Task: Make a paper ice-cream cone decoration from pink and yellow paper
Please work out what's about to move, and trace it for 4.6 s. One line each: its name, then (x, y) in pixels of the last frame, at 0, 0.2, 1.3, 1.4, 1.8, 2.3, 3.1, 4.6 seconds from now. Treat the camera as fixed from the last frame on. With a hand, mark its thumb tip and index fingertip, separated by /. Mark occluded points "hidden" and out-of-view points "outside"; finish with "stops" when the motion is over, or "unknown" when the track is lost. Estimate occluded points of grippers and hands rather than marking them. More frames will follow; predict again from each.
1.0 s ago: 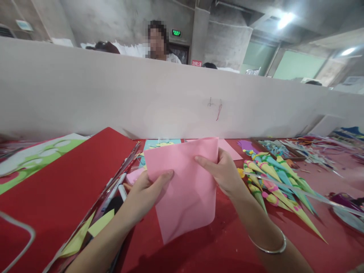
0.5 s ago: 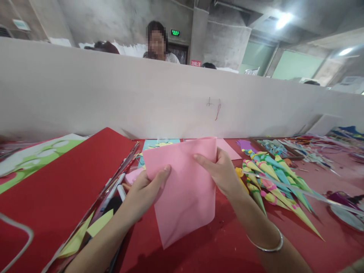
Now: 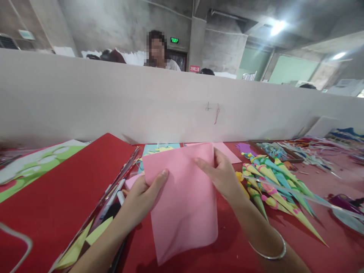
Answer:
pink paper sheet: (182, 199) (175, 211) (186, 205) (189, 198) (182, 220) (190, 245) (190, 242) (191, 240)
left hand: (168, 171)/(164, 190) (174, 184)/(155, 201) (161, 184)/(164, 190) (162, 184)/(164, 191) (164, 184)/(163, 194) (180, 210)/(181, 211) (186, 204)/(192, 201) outside
right hand: (197, 159)/(198, 152) (202, 162)/(206, 141) (212, 164)/(221, 180) (214, 167)/(223, 183) (213, 189)/(223, 195) (222, 216)/(220, 212) outside/(208, 266) outside

